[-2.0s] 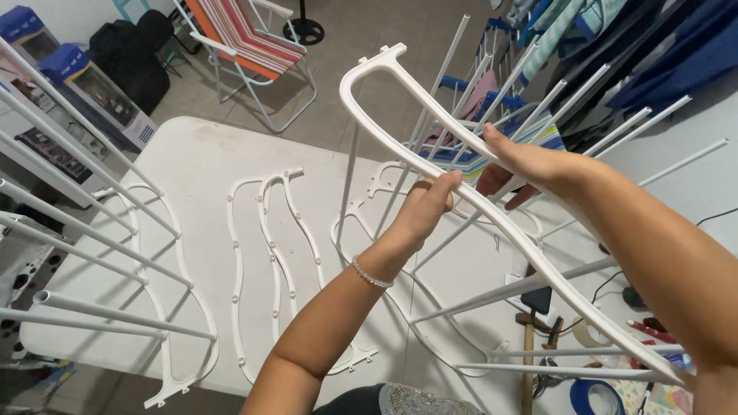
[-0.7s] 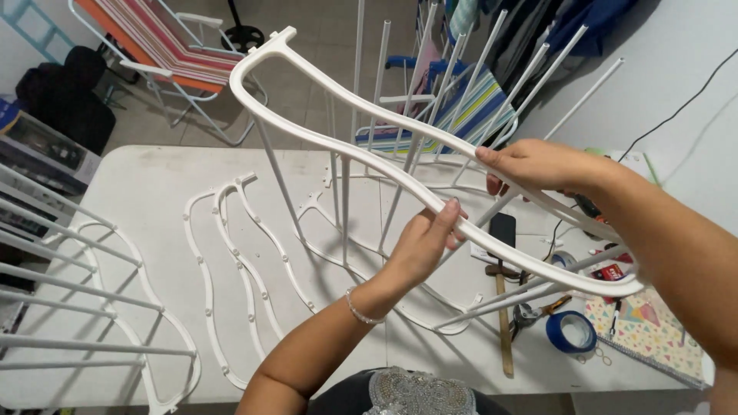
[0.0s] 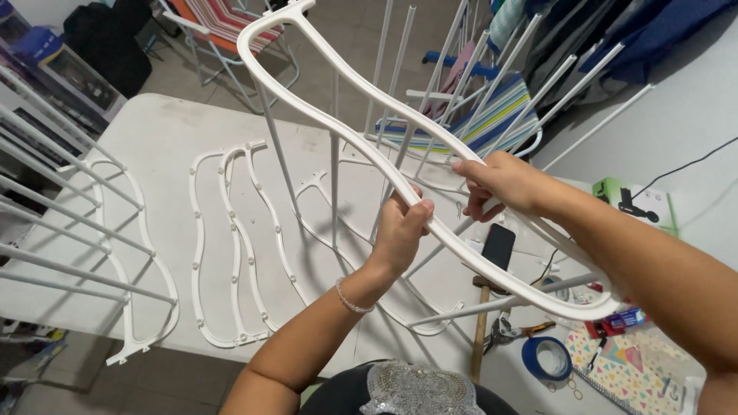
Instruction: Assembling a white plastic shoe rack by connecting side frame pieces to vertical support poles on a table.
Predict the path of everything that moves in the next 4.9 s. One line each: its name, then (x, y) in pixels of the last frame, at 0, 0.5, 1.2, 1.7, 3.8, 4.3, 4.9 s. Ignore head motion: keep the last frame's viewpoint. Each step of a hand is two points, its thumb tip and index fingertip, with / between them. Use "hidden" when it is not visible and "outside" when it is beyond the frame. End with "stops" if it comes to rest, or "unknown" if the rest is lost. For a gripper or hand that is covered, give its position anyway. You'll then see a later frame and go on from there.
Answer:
white shoe rack section with two side frames: (390, 198) (407, 210) (430, 224) (419, 235) (549, 370) outside outside
left hand: (432, 203)/(425, 200) (462, 308)/(453, 304) (532, 277)/(523, 286) (539, 288)/(530, 296) (290, 126)/(336, 130) (734, 375)/(716, 366) outside
right hand: (449, 168)/(484, 201) (559, 194)/(550, 233) (537, 224)/(564, 282) (530, 238)/(547, 257) unknown

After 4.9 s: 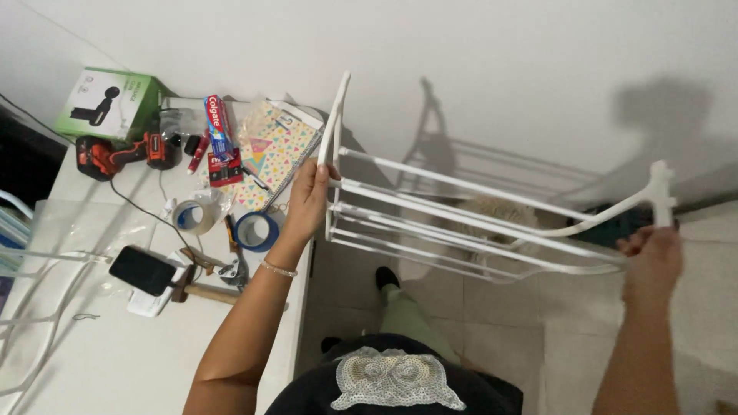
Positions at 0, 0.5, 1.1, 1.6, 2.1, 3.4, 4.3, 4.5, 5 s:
white shoe rack section with two side frames: (473, 225) (425, 191) (405, 181) (395, 176) (395, 187) (389, 185) (356, 227) (356, 222) (382, 201)
left hand: (321, 160)/(336, 175) (332, 176)/(331, 180) (330, 185)/(326, 189) (325, 176)/(318, 178) (329, 190)/(322, 193) (325, 186)/(319, 204) (345, 292)/(334, 297) (362, 288)/(359, 294) (413, 261)/(424, 265)
right hand: (677, 228)/(644, 231) (518, 201)/(512, 208) (481, 181)/(482, 186) (464, 170)/(471, 174) (461, 175)/(471, 185) (460, 170)/(465, 177) (368, 232)/(371, 232) (380, 262)/(403, 264) (439, 208)/(439, 210)

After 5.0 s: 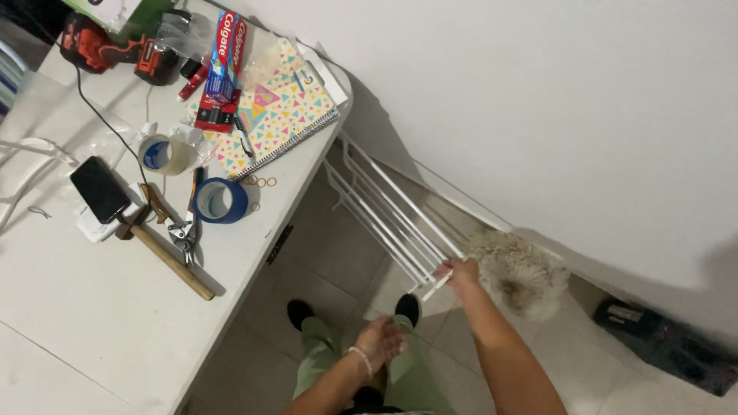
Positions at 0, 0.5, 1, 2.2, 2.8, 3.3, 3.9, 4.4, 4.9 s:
white shoe rack section with two side frames: (392, 219) (416, 189) (410, 201) hidden hidden hidden hidden hidden hidden
white side frame with upright poles: (23, 167) (23, 167) (23, 167) (23, 167) outside outside (27, 325) (2, 361) outside
left hand: (385, 314)/(397, 322) (328, 325)/(336, 328) (317, 330)/(325, 333) (55, 406)/(72, 396) outside outside outside outside outside
right hand: (452, 260)/(451, 261) (498, 197)/(509, 198) (462, 241)/(488, 227) outside outside outside outside outside outside

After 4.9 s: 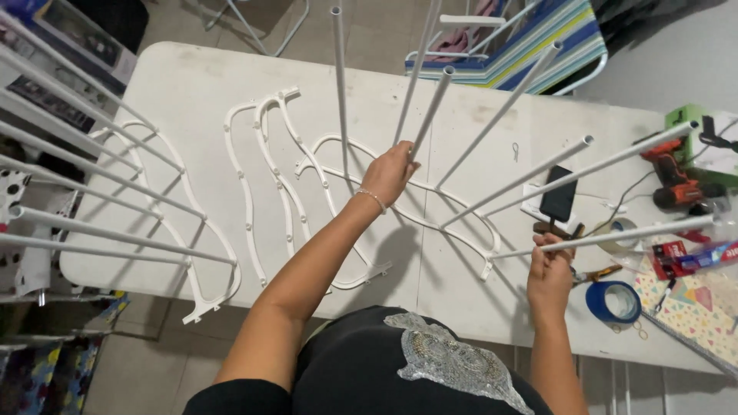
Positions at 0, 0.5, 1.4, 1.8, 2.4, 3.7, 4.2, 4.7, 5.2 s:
white side frame with upright poles: (438, 187) (423, 185) (428, 181) (428, 181) (428, 181) (428, 181) (440, 204) (437, 209) (449, 213)
wavy white plastic side frame: (314, 194) (315, 196) (304, 190) (264, 136) (324, 111) (420, 68) (403, 81) (400, 89) (403, 89)
left hand: (416, 168)/(410, 156) (328, 244)/(313, 246) (297, 240)/(292, 239) (275, 251)/(271, 249) (444, 264)/(423, 229) (648, 196)/(730, 193) (635, 194)/(716, 186) (634, 198)/(701, 186) (636, 199)/(696, 187)
right hand: (539, 250)/(549, 240) (484, 285)/(495, 274) (452, 270)/(455, 256) (430, 265)/(429, 250) (472, 267)/(463, 252) (711, 169)/outside (687, 144)/(714, 109) (677, 144)/(710, 113) (671, 147)/(702, 118)

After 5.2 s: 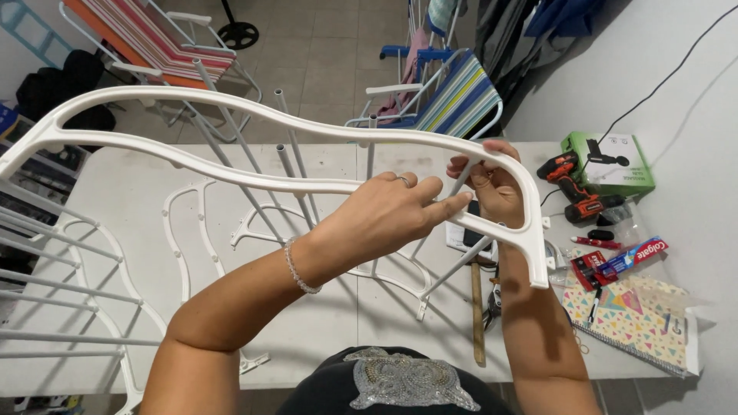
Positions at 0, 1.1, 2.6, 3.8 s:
white side frame with upright poles: (363, 254) (362, 235) (362, 227) (365, 249)
left hand: (431, 212)/(464, 195) (437, 179)/(465, 170) (442, 162)/(464, 147) (424, 193)/(467, 184)
right hand: (479, 167)/(491, 142) (501, 213)/(558, 189) (500, 209)/(522, 200) (476, 212)/(482, 210)

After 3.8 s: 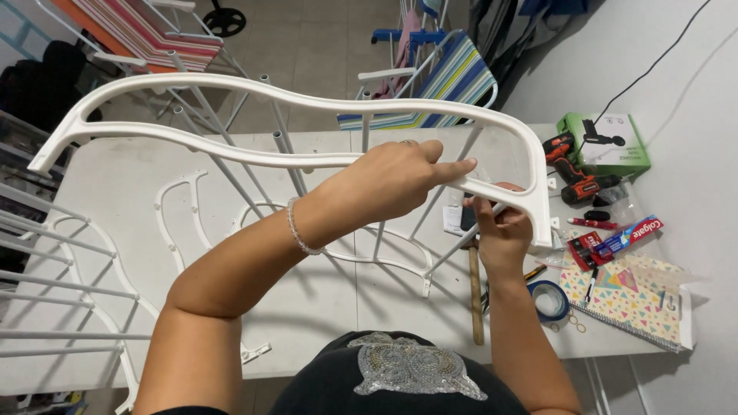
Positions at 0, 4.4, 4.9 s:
white side frame with upright poles: (363, 236) (329, 233) (329, 233)
wavy white plastic side frame: (294, 129) (216, 200) (258, 170)
left hand: (424, 175)/(469, 164) outside outside
right hand: (477, 194)/(483, 191) (358, 328)/(345, 301) (403, 271)/(399, 266)

